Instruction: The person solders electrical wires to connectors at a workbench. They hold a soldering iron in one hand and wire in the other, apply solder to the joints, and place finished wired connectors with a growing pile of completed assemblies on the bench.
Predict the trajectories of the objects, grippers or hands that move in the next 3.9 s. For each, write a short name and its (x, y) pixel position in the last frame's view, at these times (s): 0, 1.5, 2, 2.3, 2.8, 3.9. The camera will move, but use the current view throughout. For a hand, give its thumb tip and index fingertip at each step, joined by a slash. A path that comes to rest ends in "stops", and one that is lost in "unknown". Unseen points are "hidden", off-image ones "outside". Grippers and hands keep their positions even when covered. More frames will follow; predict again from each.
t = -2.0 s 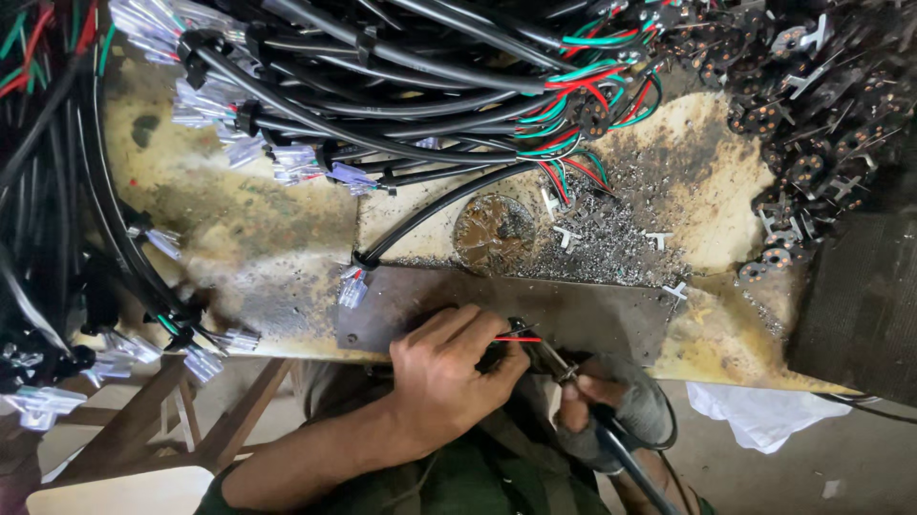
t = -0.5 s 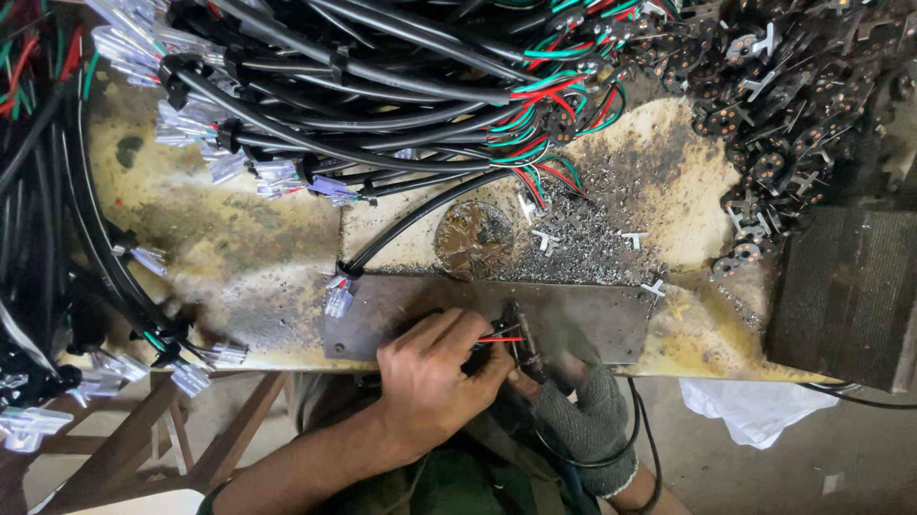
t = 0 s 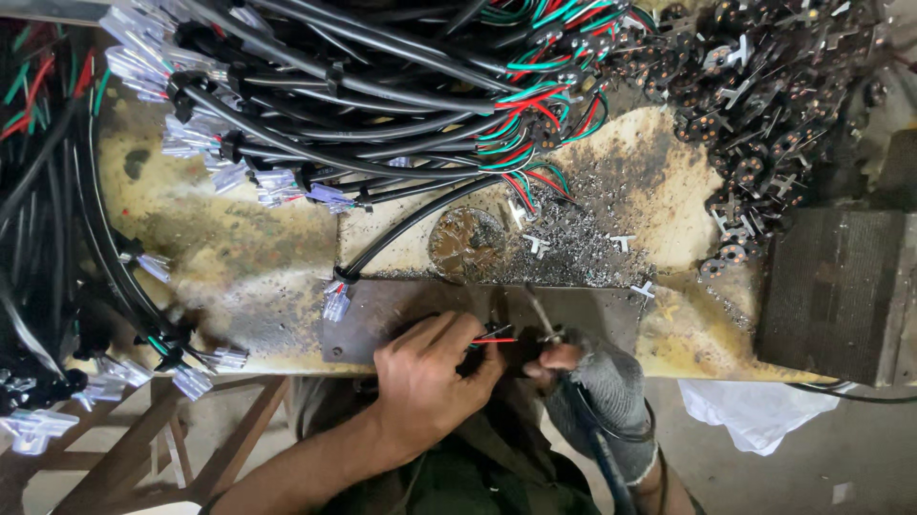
blue-handled soldering iron: (585, 408) (581, 373) (580, 390) (570, 401) (608, 393) (643, 382)
black cable with coloured wires: (466, 358) (480, 357) (471, 357) (476, 359) (480, 360) (512, 372)
left hand: (496, 349)/(474, 341) (505, 347)/(487, 333) (495, 350)/(476, 333) (497, 361)/(482, 328) (499, 359)/(487, 329) (542, 366)/(538, 355)
right hand: (523, 363)/(543, 355) (529, 342)/(531, 319) (545, 369)/(578, 358) (532, 358)/(523, 334) (518, 364)/(544, 358) (554, 358)/(605, 343)

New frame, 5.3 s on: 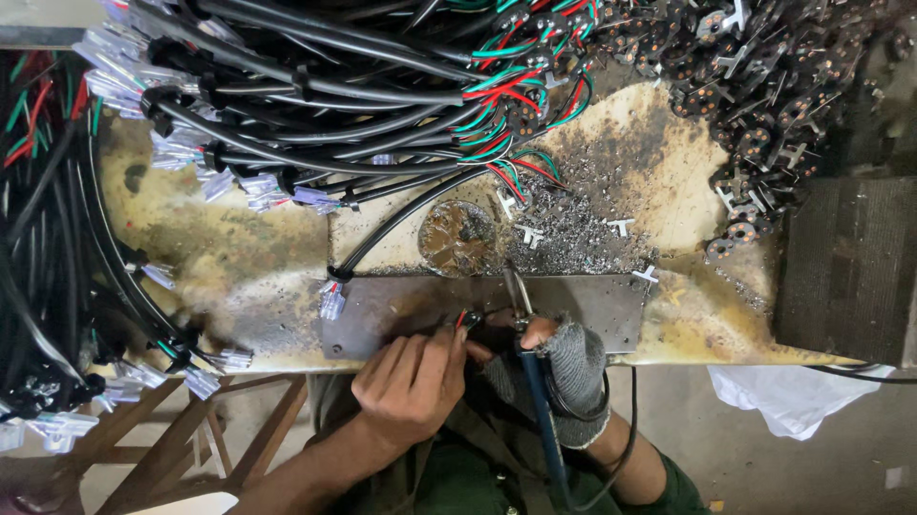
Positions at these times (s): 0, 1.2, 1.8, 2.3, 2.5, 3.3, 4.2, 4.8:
blue-handled soldering iron: (533, 375) (546, 378) (527, 426) (526, 423) (525, 421) (555, 417) (565, 417) (686, 218)
black cable with coloured wires: (447, 343) (459, 338) (427, 348) (418, 354) (421, 355) (425, 356) (428, 352) (428, 369)
left hand: (456, 329)/(443, 332) (474, 339)/(465, 333) (445, 327)/(431, 333) (432, 331)/(416, 341) (435, 333)/(419, 340) (442, 333)/(424, 339) (443, 330)/(425, 336) (443, 351)/(425, 360)
right hand: (527, 328)/(495, 329) (523, 362)/(531, 356) (511, 375)/(513, 372) (502, 376)/(512, 376) (493, 379)/(493, 384) (513, 384)/(514, 388) (531, 364)/(534, 365) (660, 164)/(689, 165)

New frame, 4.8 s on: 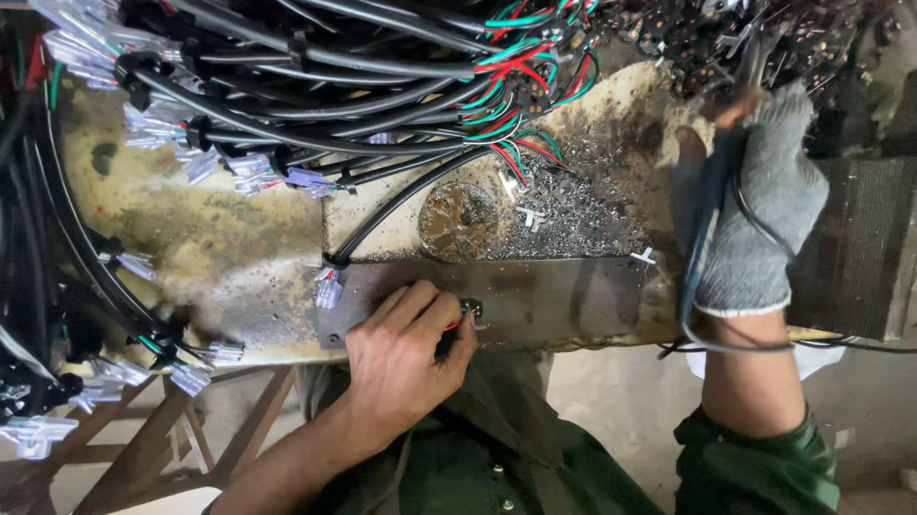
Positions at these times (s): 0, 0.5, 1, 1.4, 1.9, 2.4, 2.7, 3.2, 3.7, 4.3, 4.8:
blue-handled soldering iron: (718, 175) (655, 278) (642, 293) (631, 263) (608, 313) (583, 316) (577, 320) (625, 375) (592, 365) (605, 359) (629, 347)
black cable with coloured wires: (446, 338) (435, 325) (449, 330) (446, 324) (477, 318) (482, 316) (457, 316) (389, 79) stops
black cable with coloured wires: hidden hidden hidden hidden hidden hidden hidden hidden (120, 267) (499, 362) (455, 375)
round black connector with metal tab: hidden (594, 235) (569, 277) (561, 252) (533, 287) (542, 293) (547, 297) (556, 304) (518, 292) stops
left hand: (467, 316)/(450, 326) (458, 305)/(440, 313) (469, 307)/(452, 315) (466, 303)/(452, 312) (492, 298)/(478, 302) (495, 301)/(481, 303) (488, 311)/(456, 282) (270, 232)/(216, 158) (125, 263)/(98, 264) (516, 377)/(502, 366) (454, 398)/(437, 384)
right hand: (692, 119)/(724, 119) (589, 240)/(639, 223) (570, 291)/(610, 246) (691, 201)/(637, 218) (540, 308)/(597, 273) (522, 299)/(575, 277) (525, 295)/(569, 279) (549, 328)/(592, 326) (526, 336)/(581, 323) (542, 332)/(600, 312) (554, 321)/(620, 301)

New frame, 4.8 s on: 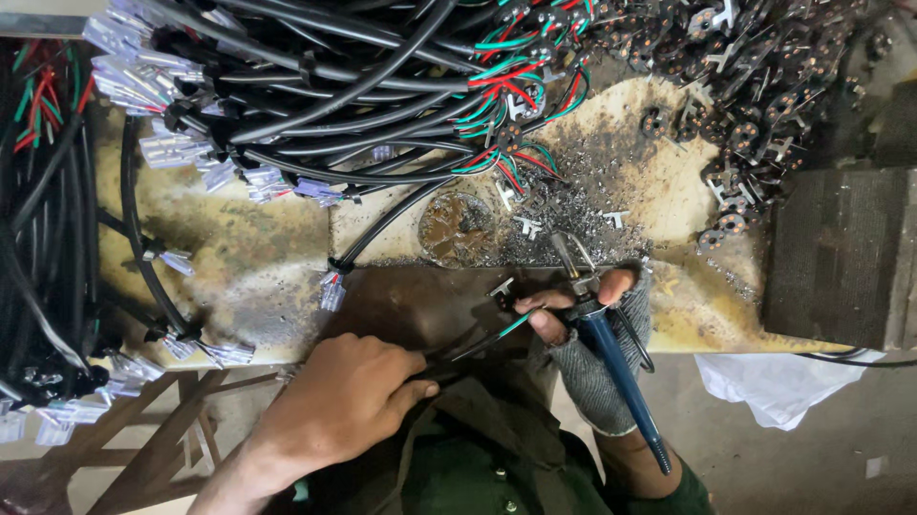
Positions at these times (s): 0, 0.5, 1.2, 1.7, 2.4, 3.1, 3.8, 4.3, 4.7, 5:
blue-handled soldering iron: (602, 340) (592, 340) (568, 351) (577, 343) (541, 342) (594, 383) (565, 408) (574, 398) (578, 390) (585, 384)
black cable with coloured wires: (437, 366) (446, 343) (440, 342) (436, 346) (398, 292) (446, 323) (459, 319) stops
left hand: (436, 389)/(422, 377) (478, 337)/(476, 319) (480, 326)/(480, 303) (473, 334)/(471, 318) (422, 271)/(411, 263) (478, 310)/(470, 298) (484, 313)/(465, 301) (479, 305)/(461, 298) (478, 309)/(463, 301) (483, 301)/(469, 291)
right hand: (531, 316)/(594, 297) (524, 313)/(583, 295) (507, 331)/(555, 311) (512, 313)/(568, 297) (494, 317)/(525, 299) (554, 350)/(575, 346) (543, 362)/(547, 373) (551, 359)/(554, 367) (543, 357)/(553, 354) (555, 345)/(569, 340)

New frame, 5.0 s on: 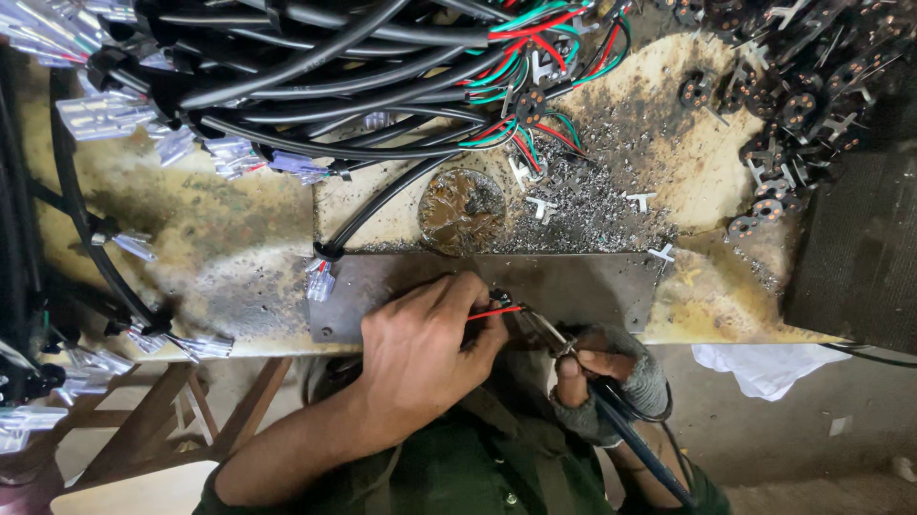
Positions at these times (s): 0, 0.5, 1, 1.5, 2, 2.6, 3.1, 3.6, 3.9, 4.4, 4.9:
blue-handled soldering iron: (605, 403) (558, 399) (583, 368) (581, 363) (597, 353) (600, 357) (598, 367) (543, 373) (558, 376) (581, 389) (550, 421)
black cable with coloured wires: (467, 329) (468, 339) (467, 334) (465, 338) (460, 341) (433, 321) (446, 330) (473, 343) (444, 355) (460, 350) (445, 346)
round black connector with metal tab: (500, 298) (500, 298) hidden hidden hidden (476, 297) (486, 311) (482, 311) (489, 316) (488, 314) (474, 310)
left hand: (494, 316)/(479, 305) (497, 327)/(478, 315) (503, 330)/(480, 310) (500, 328)/(482, 318) (493, 344)/(498, 325) (460, 286)/(452, 290) (476, 295)/(455, 310) (494, 334)/(487, 327) (486, 352)/(476, 347) (488, 330)/(468, 331) (469, 325)/(449, 332)
right hand: (571, 356)/(588, 352) (520, 371)/(521, 354) (531, 327)/(568, 325) (512, 321)/(570, 310) (523, 311)/(570, 306) (521, 319)/(558, 313) (512, 334)/(576, 319) (549, 319)/(518, 325) (532, 340)/(536, 324) (536, 354)/(577, 329) (530, 374)/(535, 379)

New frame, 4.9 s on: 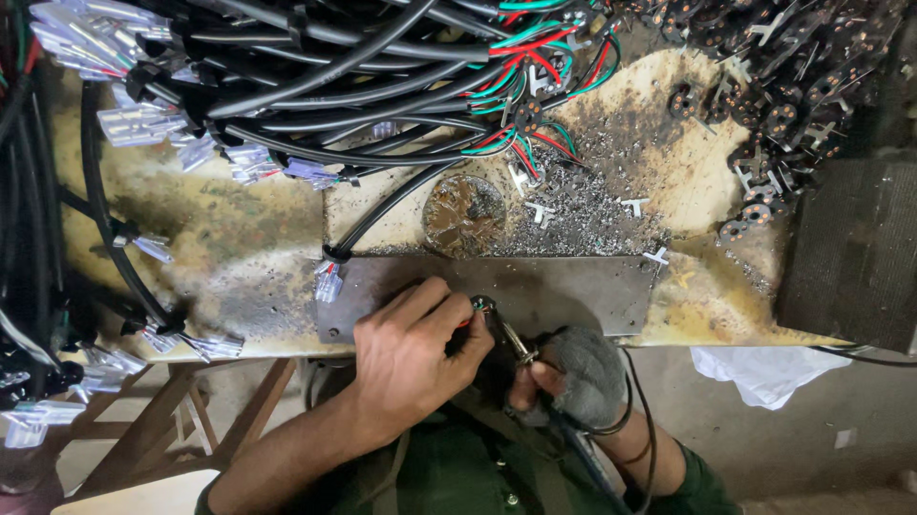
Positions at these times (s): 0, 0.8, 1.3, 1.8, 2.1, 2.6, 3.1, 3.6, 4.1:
blue-handled soldering iron: (556, 415) (578, 396) (573, 392) (564, 392) (574, 394) (580, 388) (587, 380) (593, 390) (570, 372)
black cable with coloured wires: (456, 338) (449, 323) (450, 325) (448, 326) (445, 324) (451, 323) (459, 330) (467, 333) (458, 314)
round black connector with metal tab: (483, 305) (477, 294) (479, 295) (478, 294) (477, 294) (482, 294) (491, 300) (498, 300) (491, 280)
left hand: (478, 318)/(460, 325) (477, 305)/(456, 311) (477, 306)/(456, 311) (479, 306)/(457, 311) (477, 305)/(453, 311) (481, 305)/(458, 311) (487, 310)/(466, 316) (495, 311)/(476, 314) (490, 288)/(467, 293)
right hand: (535, 370)/(541, 375) (542, 359)/(552, 354) (541, 343)/(538, 357) (542, 348)/(542, 358) (545, 353)/(543, 365) (549, 343)/(561, 347) (546, 349)/(559, 348) (557, 350)/(568, 341) (547, 319)/(556, 315)

